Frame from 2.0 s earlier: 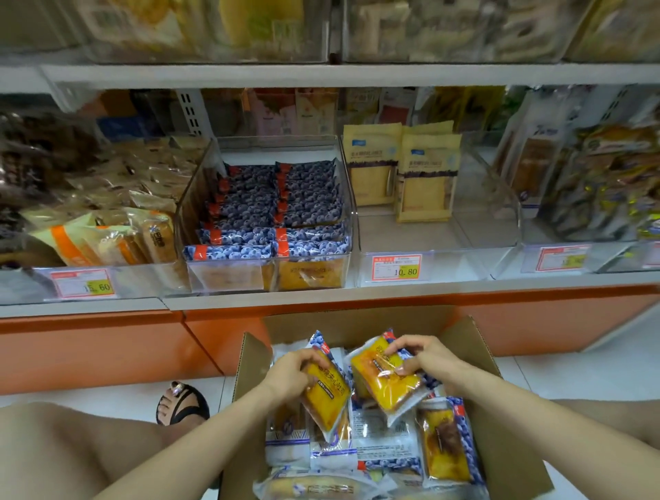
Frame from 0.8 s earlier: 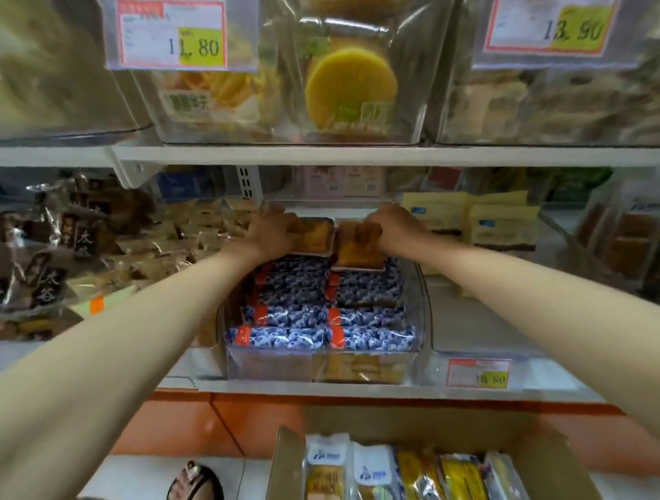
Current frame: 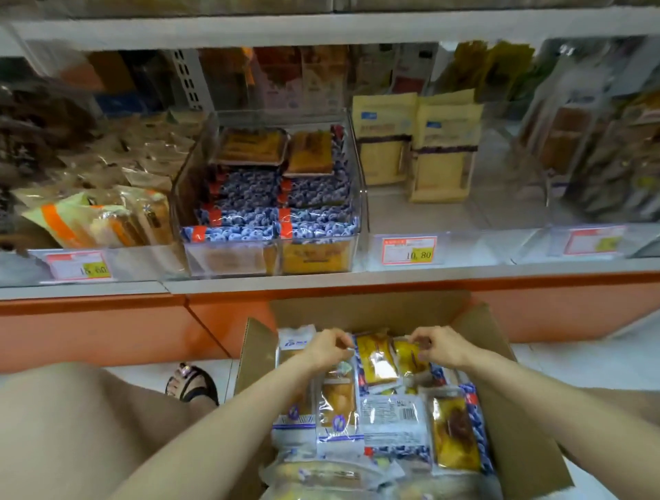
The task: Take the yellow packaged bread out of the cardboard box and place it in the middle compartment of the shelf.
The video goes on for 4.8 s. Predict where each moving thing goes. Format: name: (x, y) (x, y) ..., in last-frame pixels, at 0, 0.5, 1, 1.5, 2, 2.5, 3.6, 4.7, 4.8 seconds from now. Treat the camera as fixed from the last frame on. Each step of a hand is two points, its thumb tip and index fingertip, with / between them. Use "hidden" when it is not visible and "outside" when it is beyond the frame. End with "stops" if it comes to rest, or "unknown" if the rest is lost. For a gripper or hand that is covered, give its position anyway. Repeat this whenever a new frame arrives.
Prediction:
yellow bread pack with blueberry print: (375, 359) (381, 373) (376, 376) (394, 362) (363, 342) (239, 220) (249, 155) stops
yellow bread pack with blueberry print: (454, 431) (455, 429) (456, 423) (465, 390) (462, 368) (402, 225) (310, 159) (311, 151) (311, 151)
left hand: (350, 353)/(351, 349) (389, 362)/(401, 342) (372, 366)/(396, 350) (392, 342)/(400, 336) (372, 327)/(374, 309) (242, 197)/(233, 179) (239, 174)/(243, 136) (336, 302)/(336, 282) (343, 335)/(342, 318)
right hand: (416, 355)/(405, 345) (443, 404)/(432, 386) (455, 420)/(444, 403) (454, 380)/(446, 349) (458, 333)/(451, 315) (432, 206)/(440, 191) (304, 145)/(310, 116) (378, 322)/(363, 304) (394, 351)/(378, 333)

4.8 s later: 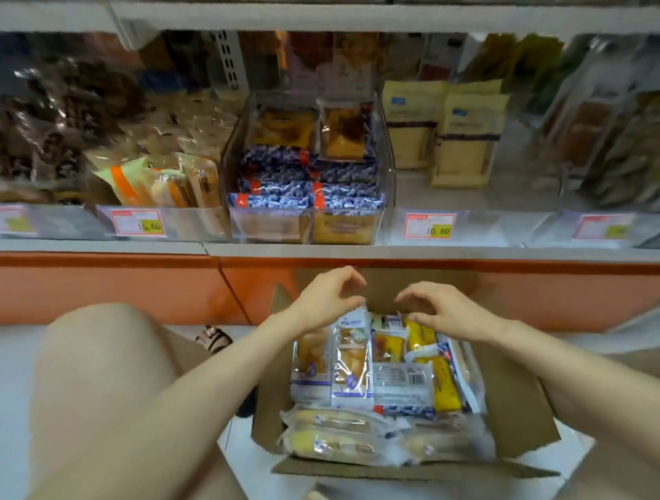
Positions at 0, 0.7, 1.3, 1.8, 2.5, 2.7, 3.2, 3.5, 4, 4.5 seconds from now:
yellow bread pack with blueberry print: (388, 347) (388, 347) (389, 351) (395, 353) (381, 310) (353, 298) (273, 152) (283, 138) (286, 144) (283, 146)
yellow bread pack with blueberry print: (440, 381) (440, 381) (444, 370) (450, 370) (457, 318) (442, 292) (357, 139) (345, 136) (339, 140) (346, 147)
left hand: (365, 297)/(364, 283) (384, 343)/(385, 334) (385, 341)/(387, 324) (394, 353)/(396, 333) (384, 293)/(391, 268) (357, 275)/(363, 250) (274, 122)/(274, 98) (284, 137)/(283, 94) (286, 169)/(294, 134) (357, 214)/(363, 183)
right hand: (409, 316)/(394, 300) (446, 343)/(434, 328) (440, 365)/(420, 341) (438, 369)/(433, 348) (453, 300)/(449, 276) (444, 270)/(441, 245) (372, 110)/(381, 89) (353, 116)/(358, 77) (356, 167)/(326, 138) (410, 223)/(397, 216)

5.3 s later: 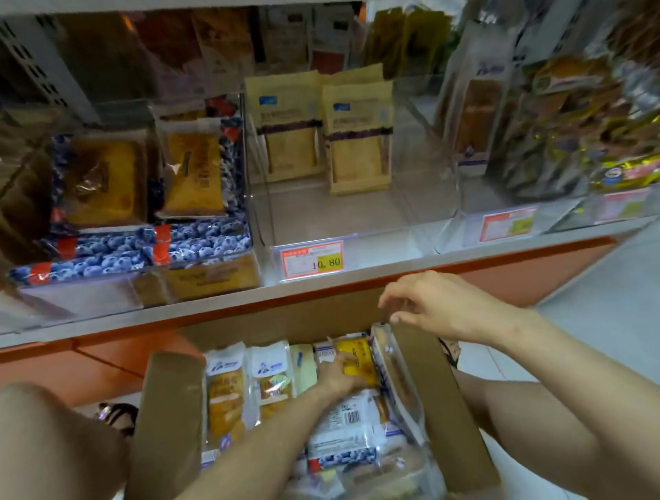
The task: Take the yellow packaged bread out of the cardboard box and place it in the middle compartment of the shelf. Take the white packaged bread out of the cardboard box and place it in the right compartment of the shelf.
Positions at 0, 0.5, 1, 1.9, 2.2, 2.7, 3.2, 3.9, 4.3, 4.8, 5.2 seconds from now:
yellow bread pack with blueberry print: (357, 361) (358, 361) (271, 383) (226, 385) (167, 375) (47, 192) (102, 222) (81, 213) (77, 217) stops
blueberry-print bread pack with white label: (342, 430) (342, 430) (341, 433) (345, 393) (306, 386) (178, 167) (201, 192) (187, 196) stops
left hand: (373, 385)/(359, 363) (353, 377)/(355, 356) (255, 402)/(269, 376) (201, 411)/(216, 381) (125, 426)/(136, 390) (3, 241)/outside (116, 233)/(91, 181) (137, 242)/(112, 196) (234, 305)/(250, 286) (300, 343)/(303, 325) (349, 387)/(352, 371)
right hand: (386, 315)/(373, 302) (381, 325)/(370, 314) (342, 408)/(337, 380) (352, 386)/(329, 392) (324, 386)/(297, 379) (188, 180)/(167, 144) (206, 253)/(179, 212) (217, 232)/(188, 191) (289, 348)/(275, 333) (331, 396)/(317, 369) (425, 392)/(411, 370)

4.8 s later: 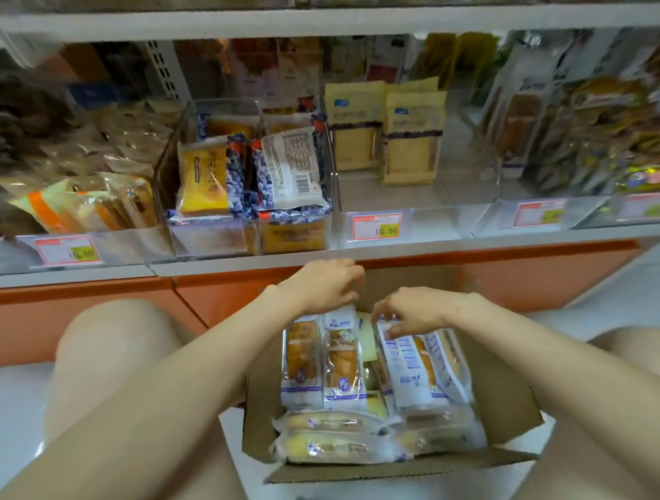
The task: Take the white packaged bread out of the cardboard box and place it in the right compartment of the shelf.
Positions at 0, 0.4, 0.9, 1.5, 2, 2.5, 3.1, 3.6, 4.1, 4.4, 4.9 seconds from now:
white bread pack with purple trim: (330, 422) (330, 422) (330, 422) (357, 409) (372, 371) (349, 354) (307, 353) (326, 350) (494, 272) (565, 153) (518, 96)
white bread pack with purple trim: (343, 361) (343, 361) (343, 361) (343, 361) (343, 361) (344, 361) (344, 361) (366, 350) (568, 276) (648, 179) (632, 128)
left hand: (361, 290)/(362, 278) (392, 337)/(394, 327) (376, 369)/(376, 362) (359, 384)/(352, 386) (371, 369)/(357, 333) (338, 360)/(355, 339) (302, 360)/(306, 336) (319, 357)/(321, 329) (459, 280)/(468, 241) (534, 155)/(543, 119) (513, 81)/(501, 53)
right hand: (381, 336)/(368, 319) (456, 348)/(444, 333) (454, 370)/(439, 361) (401, 404)/(389, 401) (396, 343)/(398, 345) (388, 318)/(390, 305) (345, 364)/(339, 332) (369, 352)/(356, 322) (554, 286)/(544, 235) (631, 182)/(638, 137) (609, 142)/(641, 93)

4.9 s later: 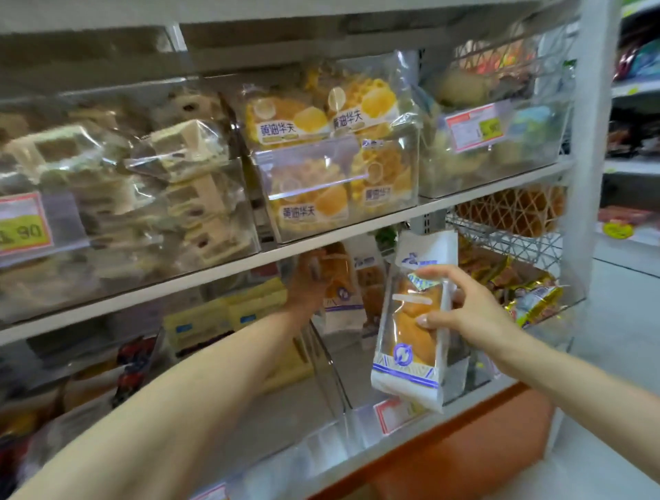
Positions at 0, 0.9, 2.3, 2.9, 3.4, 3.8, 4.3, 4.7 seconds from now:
white bread pack with purple trim: (338, 286) (326, 303) (323, 296) stops
white bread pack with purple trim: (416, 318) (360, 310) (373, 284) stops
left hand: (332, 272)/(315, 251) (322, 287)/(320, 266) (313, 274)/(302, 253) (315, 278)/(297, 245) (295, 316)/(286, 288) outside outside outside
right hand: (417, 324)/(414, 277) (358, 322)/(350, 289) (335, 336)/(331, 305) (334, 347)/(328, 303) (337, 342)/(331, 297) (281, 495)/(261, 437) outside outside

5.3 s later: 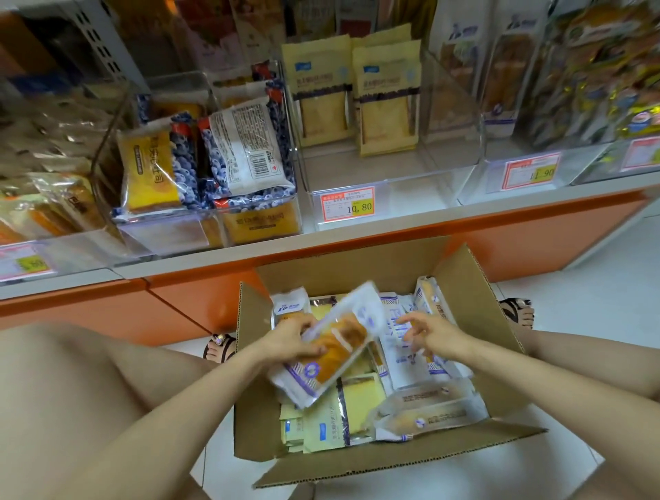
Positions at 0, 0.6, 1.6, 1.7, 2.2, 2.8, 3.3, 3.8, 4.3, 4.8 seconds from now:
white bread pack with purple trim: (330, 345) (383, 324) (398, 330) (399, 331) (405, 331) (530, 283) (654, 94) (552, 65) (523, 83) (528, 80)
white bread pack with purple trim: (291, 314) (291, 314) (339, 365) (341, 368) (348, 370) (430, 328) (570, 94) (508, 49) (474, 76) (475, 75)
left hand: (326, 349)/(322, 336) (354, 314)/(353, 314) (324, 374)/(326, 344) (336, 385)/(333, 350) (342, 386)/(353, 355) (408, 348)/(406, 292) (528, 137)/(533, 73) (505, 57)/(492, 17) (486, 74)/(474, 47) (480, 99)/(488, 72)
right hand: (410, 341)/(395, 325) (382, 335)/(379, 295) (396, 338)/(390, 300) (396, 338)/(390, 300) (401, 336)/(392, 300) (533, 297)/(499, 237) (633, 116)/outside (537, 80)/(550, 25) (520, 94)/(516, 71) (554, 102)/(545, 75)

